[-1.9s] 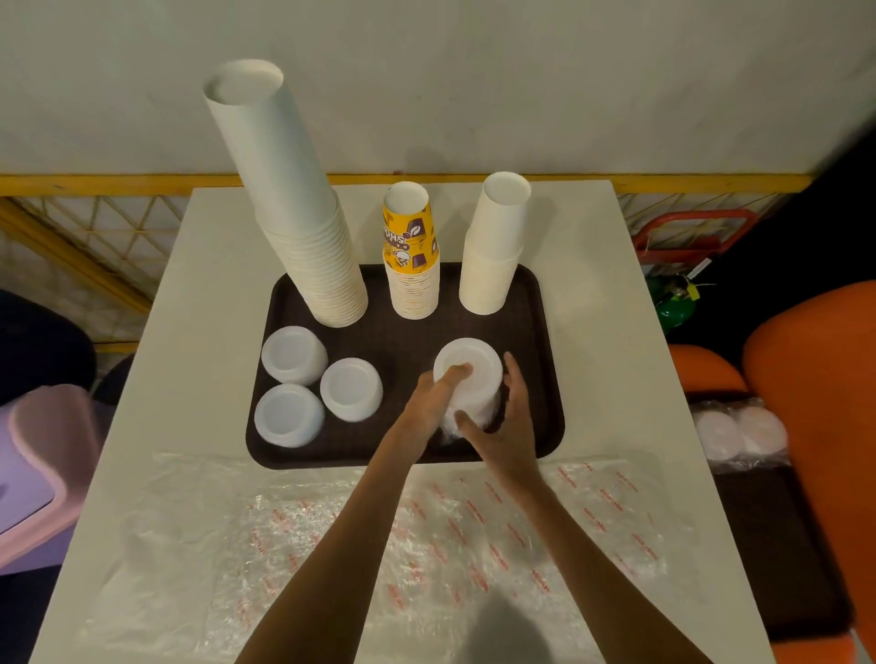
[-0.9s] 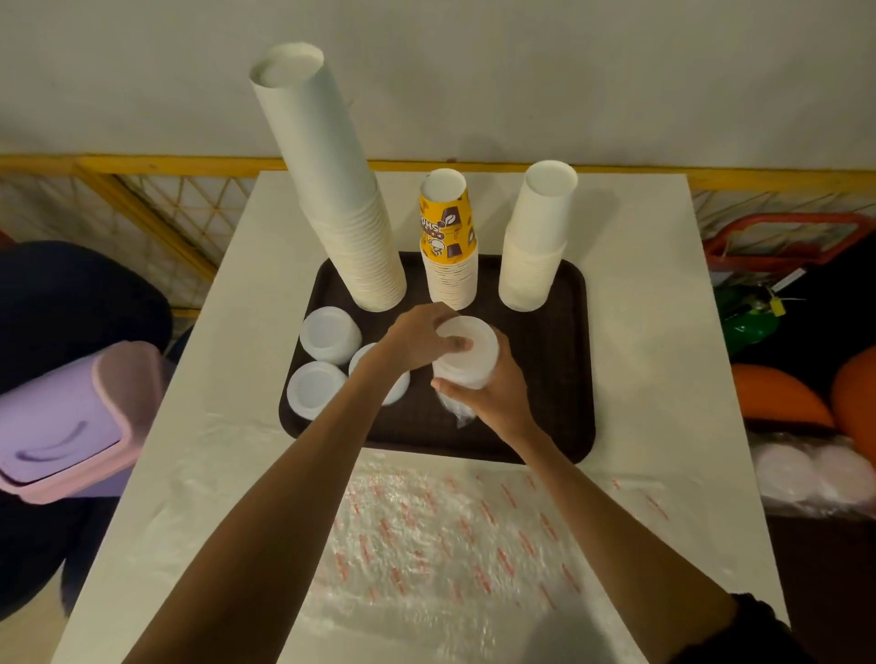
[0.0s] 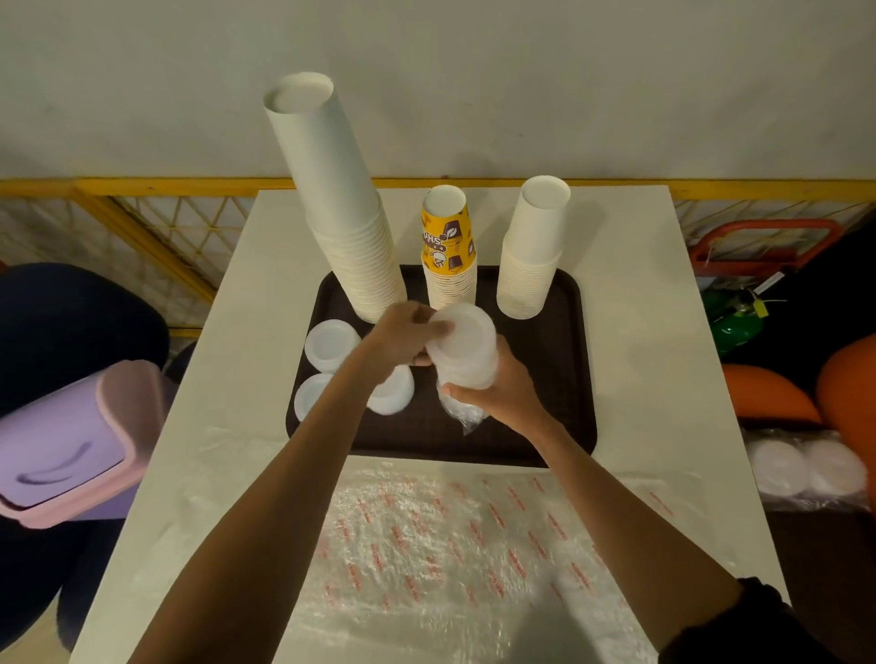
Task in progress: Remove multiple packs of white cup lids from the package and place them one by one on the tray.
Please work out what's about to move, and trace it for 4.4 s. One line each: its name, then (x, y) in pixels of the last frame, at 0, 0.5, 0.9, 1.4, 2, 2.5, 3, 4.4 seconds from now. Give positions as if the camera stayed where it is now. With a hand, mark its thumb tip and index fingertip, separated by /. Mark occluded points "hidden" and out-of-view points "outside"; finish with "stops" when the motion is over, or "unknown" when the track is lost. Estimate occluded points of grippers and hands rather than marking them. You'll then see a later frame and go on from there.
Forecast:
white plastic cup lid: (461, 335) (312, 337) (327, 338) (327, 335) (337, 334) (335, 335) (328, 338) (328, 338)
left hand: (449, 322)/(441, 319) (299, 337)/(286, 338) (310, 335)/(298, 338) (354, 339)/(303, 309) (367, 349)/(318, 309) (368, 340)/(308, 302) (467, 349)/(446, 321) (455, 335)/(441, 339)

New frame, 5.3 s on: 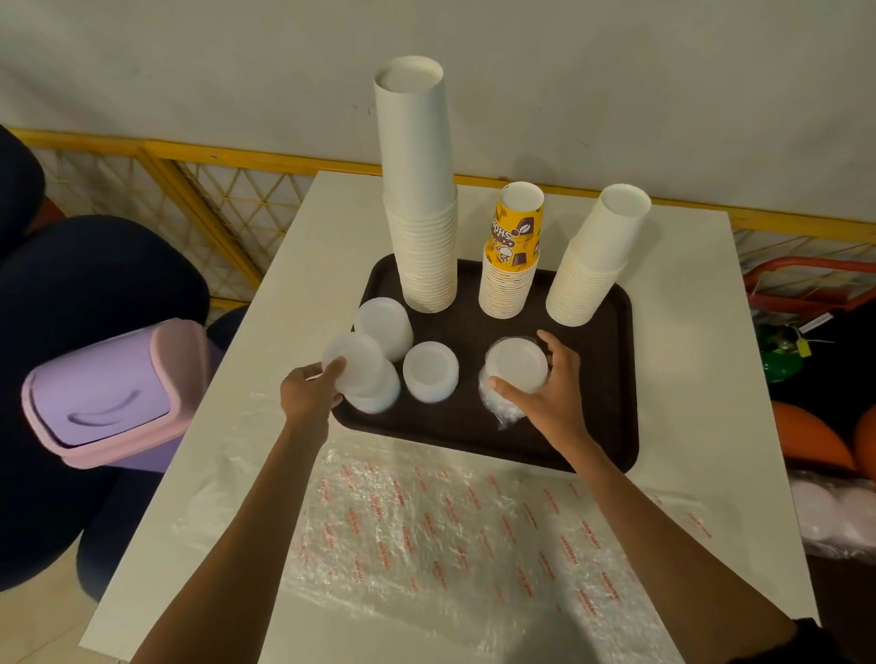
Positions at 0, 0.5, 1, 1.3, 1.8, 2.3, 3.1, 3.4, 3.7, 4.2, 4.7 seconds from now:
white plastic cup lid: (353, 363) (365, 373) (364, 372) (368, 369) stops
left hand: (342, 359)/(329, 366) (355, 367)/(345, 377) (388, 370)/(330, 347) (404, 376)/(346, 350) (397, 385)/(347, 348) (397, 386)/(347, 346) (408, 341)/(375, 316) (486, 341)/(477, 331) (502, 344)/(489, 340) (506, 362)/(492, 352) (522, 382)/(524, 345)
right hand: (490, 377)/(538, 331) (489, 384)/(525, 340) (489, 384)/(525, 339) (489, 384)/(525, 339) (489, 385)/(525, 340) (488, 385)/(524, 340) (489, 385)/(526, 338) (484, 387)/(535, 333) (495, 380)/(533, 338) (496, 392)/(533, 348) (499, 401)/(532, 356)

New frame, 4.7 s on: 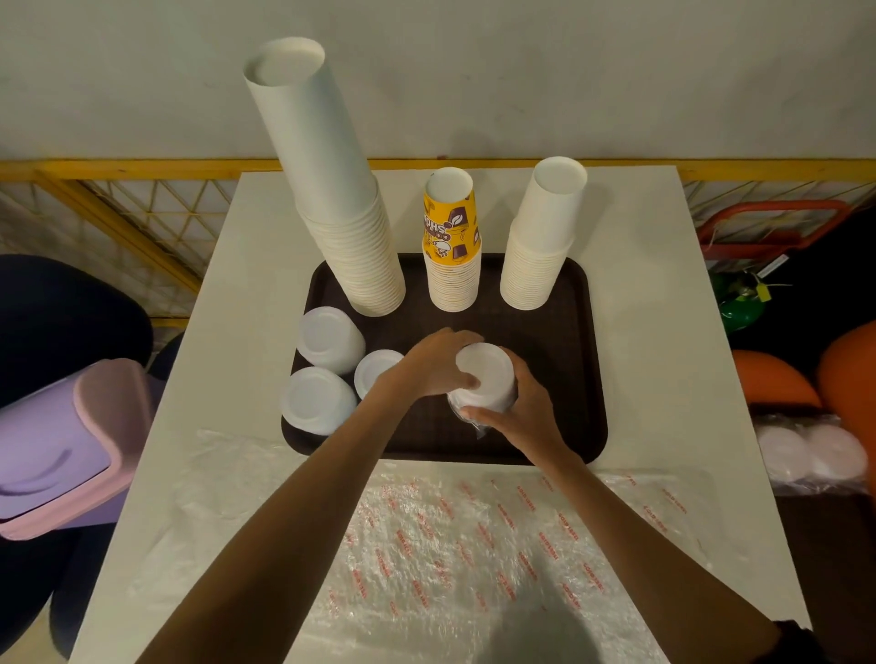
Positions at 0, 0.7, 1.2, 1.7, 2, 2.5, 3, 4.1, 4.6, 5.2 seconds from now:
stack of white lids in clear plastic sleeve: (480, 385) (480, 387) (480, 388) (479, 386) (479, 385) (479, 385) (478, 385) (485, 384) (486, 385) (467, 439)
white plastic cup lid: (482, 374) (482, 376) (479, 373) (390, 387) (374, 382) (381, 369) stops
left hand: (480, 381)/(479, 339) (490, 368)/(479, 337) (474, 351)/(458, 342) (385, 395)/(376, 398) (368, 383)/(346, 395) (377, 369)/(363, 389) (372, 373)/(355, 394) (446, 376)/(444, 382) (462, 374)/(452, 380) (448, 416)/(430, 411)
right hand: (459, 403)/(490, 350) (458, 405)/(488, 352) (460, 407)/(488, 349) (462, 407)/(492, 350) (464, 407)/(493, 350) (462, 405)/(493, 350) (462, 406)/(493, 351) (478, 374)/(507, 338) (483, 372)/(508, 367) (449, 410)/(457, 422)

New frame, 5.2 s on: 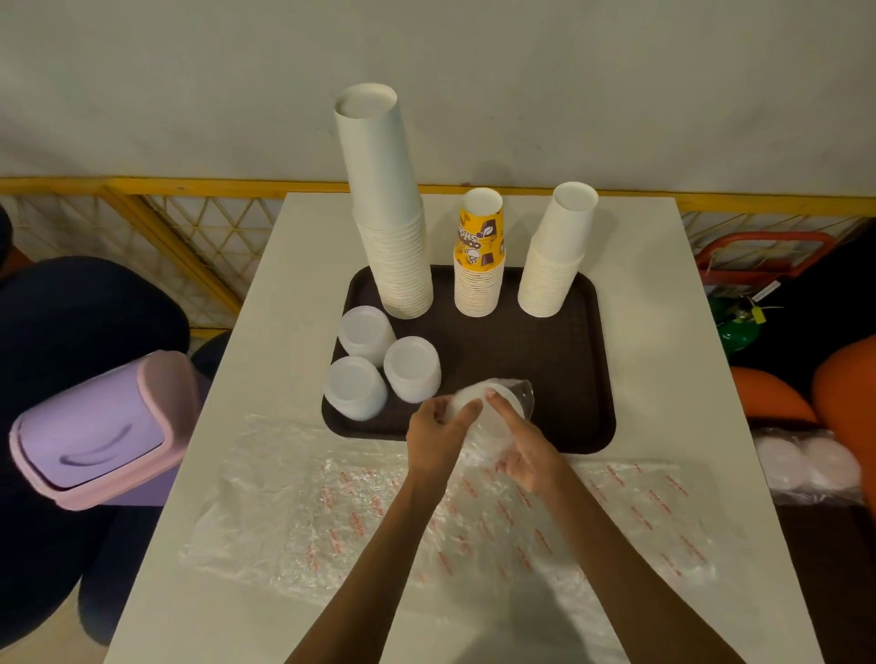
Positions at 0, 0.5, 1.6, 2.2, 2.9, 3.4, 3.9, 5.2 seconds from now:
stack of white lids in clear plastic sleeve: (490, 420) (437, 435) (429, 416) (449, 414) (471, 414) (463, 393) (452, 399) (454, 372)
white plastic cup lid: hidden hidden hidden hidden hidden (438, 375) (425, 374) (358, 322)
left hand: (474, 398)/(457, 397) (390, 407)/(393, 427) (366, 367)/(389, 387) (388, 397)/(374, 448) (454, 431)/(438, 374) (448, 396)/(423, 361) (409, 356)/(390, 342) (349, 315)/(337, 323)
right hand: (477, 389)/(479, 410) (427, 413)/(424, 427) (435, 411)/(425, 388) (470, 439)/(429, 371) (476, 405)/(451, 387) (462, 397)/(468, 365) (480, 355)/(450, 365) (456, 356)/(469, 339)

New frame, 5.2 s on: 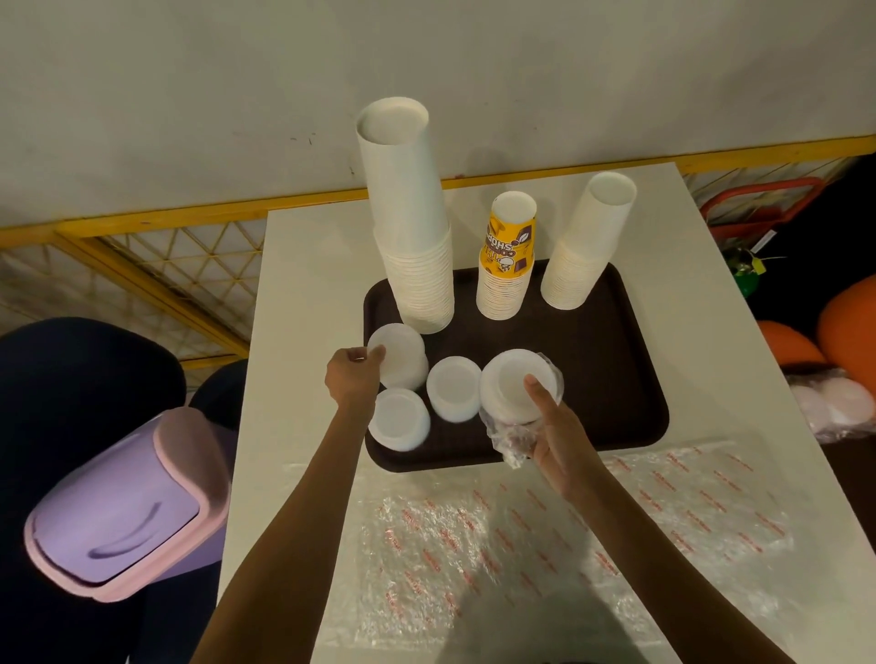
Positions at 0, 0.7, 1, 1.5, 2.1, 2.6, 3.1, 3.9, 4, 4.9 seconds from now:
stack of white lids in clear plastic sleeve: (519, 396) (511, 402) (508, 433) (515, 452) (506, 451) (502, 450) (500, 429) (503, 429) (503, 429) (524, 426)
white plastic cup lid: hidden hidden hidden hidden (490, 437) (454, 425) (387, 415) (396, 416) (396, 416) (397, 431)
left hand: (381, 345)/(366, 354) (429, 347)/(428, 344) (511, 440)/(470, 401) (499, 476)/(477, 428) (486, 456)/(461, 427) (424, 419)/(413, 419) (369, 411)/(355, 418) (378, 410)/(360, 410) (379, 410)/(359, 410) (504, 443)/(484, 400)
right hand: (520, 380)/(525, 358) (518, 387)/(501, 382) (515, 426)/(476, 422) (520, 472)/(479, 420) (501, 450)/(487, 416) (497, 436)/(489, 421) (502, 421)/(498, 407) (505, 421)/(505, 406) (505, 421)/(504, 405) (522, 422)/(488, 404)

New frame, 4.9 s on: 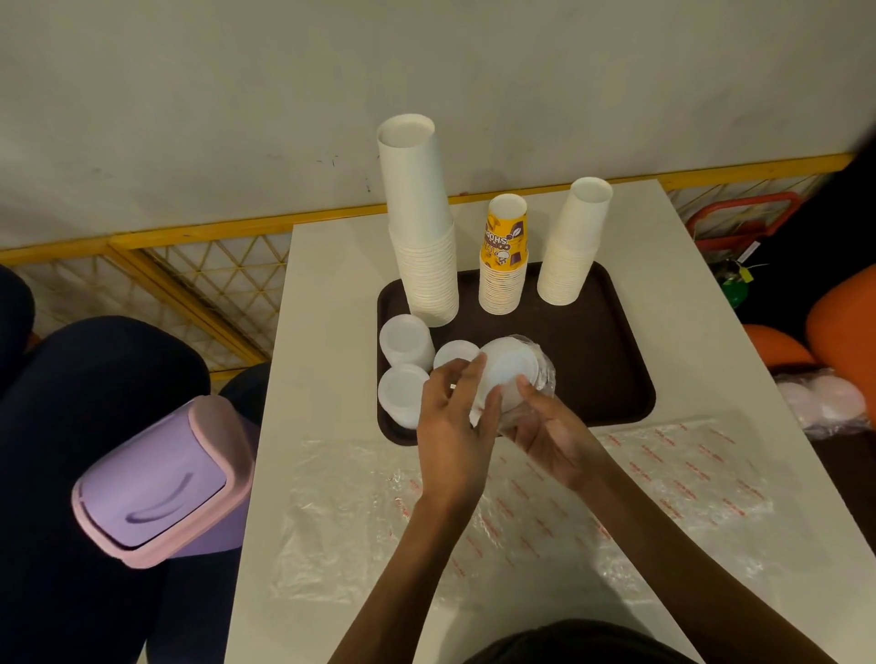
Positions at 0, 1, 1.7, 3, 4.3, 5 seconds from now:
stack of white lids in clear plastic sleeve: (516, 379) (517, 382) (536, 377) (530, 380) (499, 404) (493, 415)
white plastic cup lid: (502, 371) (439, 346) (459, 364) stops
left hand: (497, 386)/(480, 355) (419, 339)/(406, 345) (447, 345)/(433, 343) (473, 395)/(456, 370) (472, 397)/(455, 393) (455, 400)/(445, 407)
right hand: (514, 376)/(487, 370) (522, 375)/(516, 363) (542, 368)/(543, 357) (535, 372)/(535, 361) (503, 398)/(501, 389) (504, 399)/(494, 404)

